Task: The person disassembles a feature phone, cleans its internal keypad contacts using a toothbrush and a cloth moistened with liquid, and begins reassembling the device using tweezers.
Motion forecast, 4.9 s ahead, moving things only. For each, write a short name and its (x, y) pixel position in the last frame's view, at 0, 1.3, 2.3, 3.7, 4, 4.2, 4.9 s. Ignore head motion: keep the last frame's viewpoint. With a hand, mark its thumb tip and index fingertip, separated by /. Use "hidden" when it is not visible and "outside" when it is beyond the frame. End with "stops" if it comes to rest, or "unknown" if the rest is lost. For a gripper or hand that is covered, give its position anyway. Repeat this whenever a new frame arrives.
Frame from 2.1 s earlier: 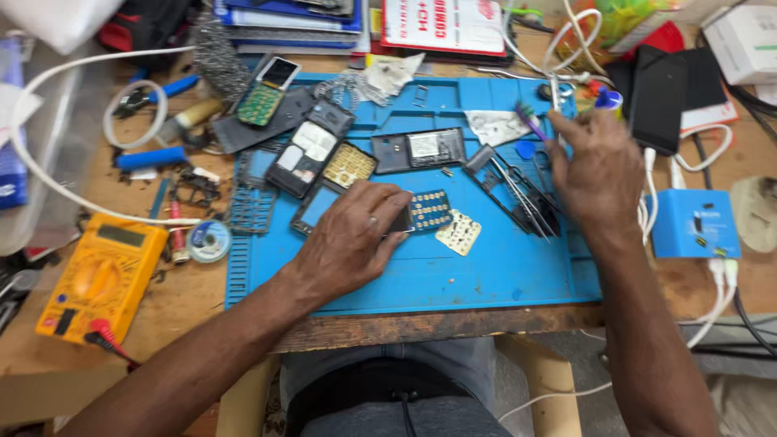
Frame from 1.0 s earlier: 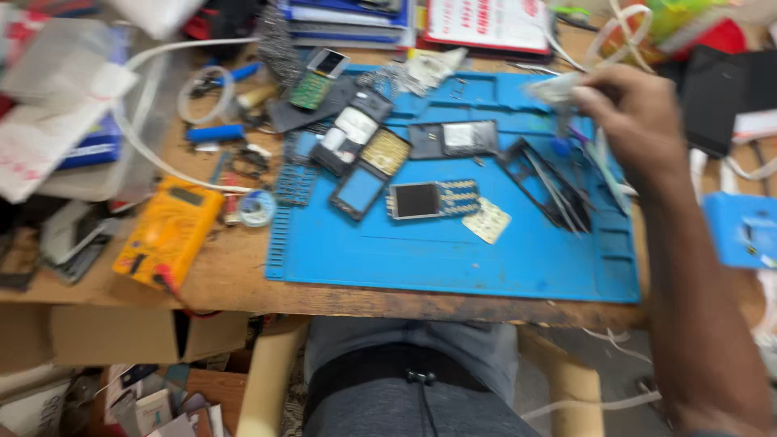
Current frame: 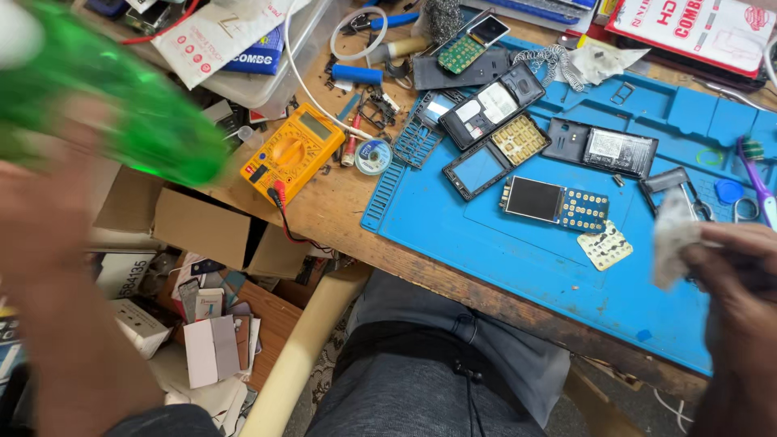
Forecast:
white cleaning cloth: (671, 237) (450, 146) (425, 168) hidden (624, 244) (612, 235) (566, 202)
green plastic bottle: (115, 103) (422, 184) (378, 192) (7, 92) hidden hidden hidden
left hand: (107, 113)/outside (473, 217)/(428, 127) (439, 189)/(367, 143) outside unknown
right hand: (688, 254)/(704, 245) (462, 138)/(460, 104) (433, 176)/(460, 152) unknown

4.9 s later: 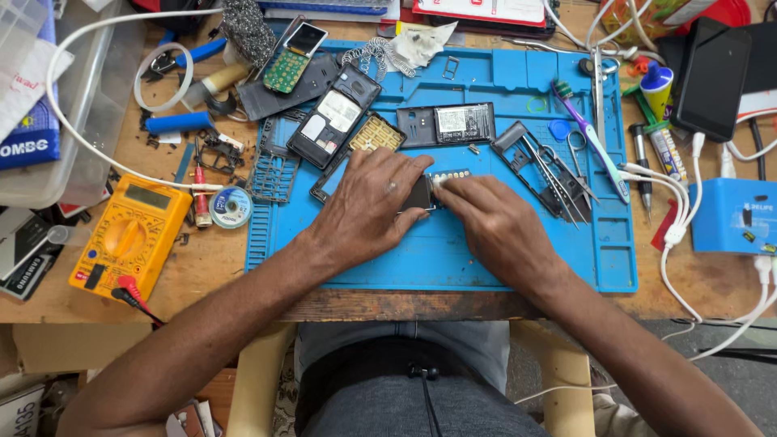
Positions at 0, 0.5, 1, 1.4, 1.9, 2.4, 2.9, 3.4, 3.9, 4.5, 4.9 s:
white cleaning cloth: (442, 183) (439, 176) (447, 185) (460, 173) (464, 165) (493, 193) (466, 196) (464, 206) (463, 207) stops
right hand: (466, 212)/(442, 186) (448, 222)/(440, 171) (439, 236)/(447, 180) (444, 241)/(458, 183) (437, 243)/(468, 180) (506, 188)/(507, 170) (459, 221)/(466, 180) (444, 230)/(469, 181) (441, 236)/(470, 183) (441, 249)/(467, 193) (443, 244)/(465, 190)

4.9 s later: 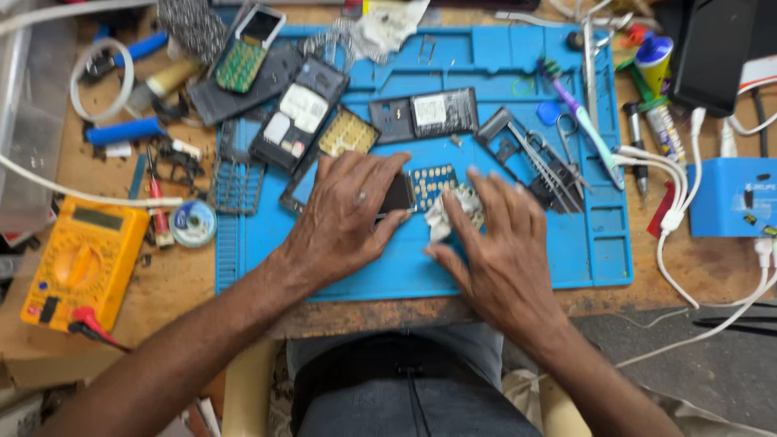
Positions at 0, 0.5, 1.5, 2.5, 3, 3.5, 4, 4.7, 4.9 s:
white cleaning cloth: (446, 214) (440, 210) (445, 204) (459, 192) (436, 201) (435, 198) (491, 173) (453, 196) (448, 193)
right hand: (428, 249)/(448, 190) (430, 245)/(451, 188) (452, 188)/(454, 181) (482, 186)/(467, 174) (456, 194)/(451, 189) (454, 189)/(457, 186) (503, 159)/(489, 149) (461, 193)/(450, 183) (458, 190)/(448, 179)

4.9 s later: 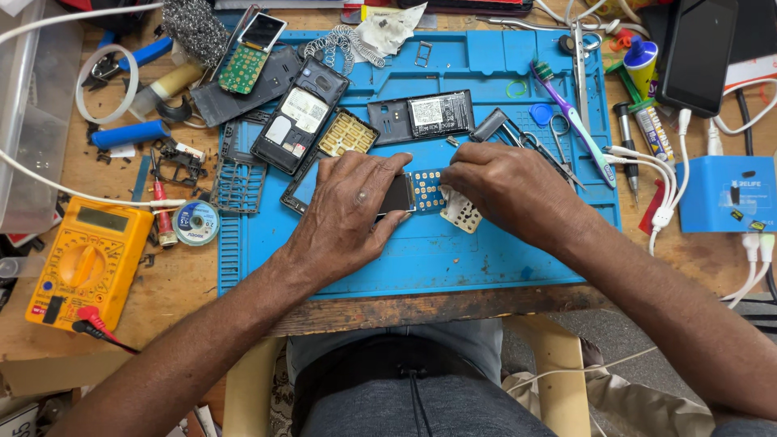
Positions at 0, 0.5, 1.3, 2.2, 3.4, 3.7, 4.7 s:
white cleaning cloth: (447, 192) (464, 176) (463, 182) (437, 177) (448, 175) (473, 169) (505, 248)
blue phone circuit board with screen: (410, 192) (410, 192) (411, 193) (410, 185) (410, 186) (412, 186) (587, 172)
left hand: (402, 221)/(407, 156) (402, 221)/(405, 156) (403, 224)/(407, 157) (406, 217)/(406, 162) (404, 216)/(399, 170) (405, 218)/(400, 168) (409, 170)/(418, 119)
right hand: (457, 189)/(448, 178) (471, 161)/(464, 152) (453, 178)/(442, 161) (444, 196)/(433, 179) (431, 244)/(447, 182) (490, 173)/(486, 143) (573, 219)/(619, 174)

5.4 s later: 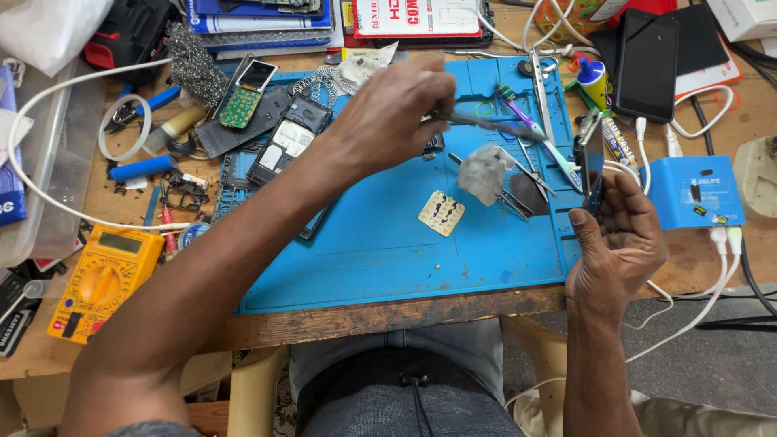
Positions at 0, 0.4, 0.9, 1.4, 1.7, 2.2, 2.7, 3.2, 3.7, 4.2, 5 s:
white cleaning cloth: (484, 174) (484, 174) (484, 174) (484, 174) (484, 174) (484, 174) (484, 174) (480, 184) (515, 155) stops
blue phone circuit board with screen: (590, 164) (566, 155) (496, 167) (451, 199) (465, 203) (505, 190) (424, 222) (418, 222) (426, 205) (405, 163) (353, 170)
black phone inner frame: (486, 123) (425, 168) (388, 214) (390, 215) (423, 241) (421, 236) (415, 232) (409, 228) (419, 213) (404, 177) (358, 174)
left hand: (441, 126)/(437, 117) (401, 198)/(390, 179) (386, 264)/(367, 209) (371, 249)/(383, 151) (386, 267)/(413, 160) (411, 297)/(425, 174) (374, 247)/(376, 171) (379, 226)/(407, 179) (389, 201)/(398, 161) (379, 163)/(361, 154) (345, 164)/(355, 150)
right hand: (570, 211)/(617, 176) (546, 216)/(566, 173) (498, 220)/(532, 165) (453, 248)/(483, 193) (465, 247)/(498, 199) (492, 234)/(537, 195) (433, 260)/(452, 212) (509, 189)/(501, 168) (451, 227)/(447, 203) (422, 195)/(427, 160) (416, 137)/(401, 113)

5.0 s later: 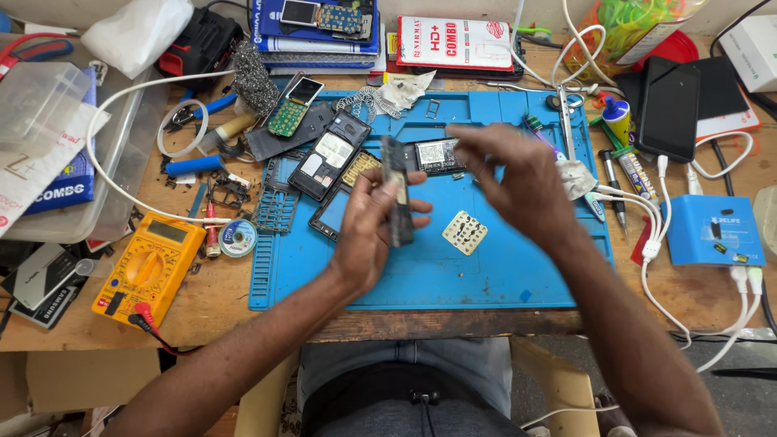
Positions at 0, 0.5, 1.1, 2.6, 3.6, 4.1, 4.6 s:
blue phone circuit board with screen: (395, 191) (359, 172) (371, 167) (419, 172) (419, 176) (431, 130) (429, 149)
black phone inner frame: (399, 194) (359, 170) (371, 164) (418, 171) (419, 173) (431, 136) (429, 153)
phone battery: (437, 154) (432, 157) (514, 108) (488, 123) (417, 168) hidden hidden
dark phone back cover: (424, 157) (410, 162) (450, 146) stops
left hand: (390, 184)/(397, 174) (340, 164)/(357, 152) (349, 155)/(374, 145) (393, 161)/(423, 153) (398, 164)/(423, 153) (423, 165)/(395, 120) (437, 182)/(434, 154)
right hand: (455, 166)/(443, 144) (420, 175)/(453, 141) (537, 104)/(505, 84) (478, 150)/(486, 100) (418, 202)/(412, 162) (431, 175)/(429, 148) (541, 193)/(538, 177)

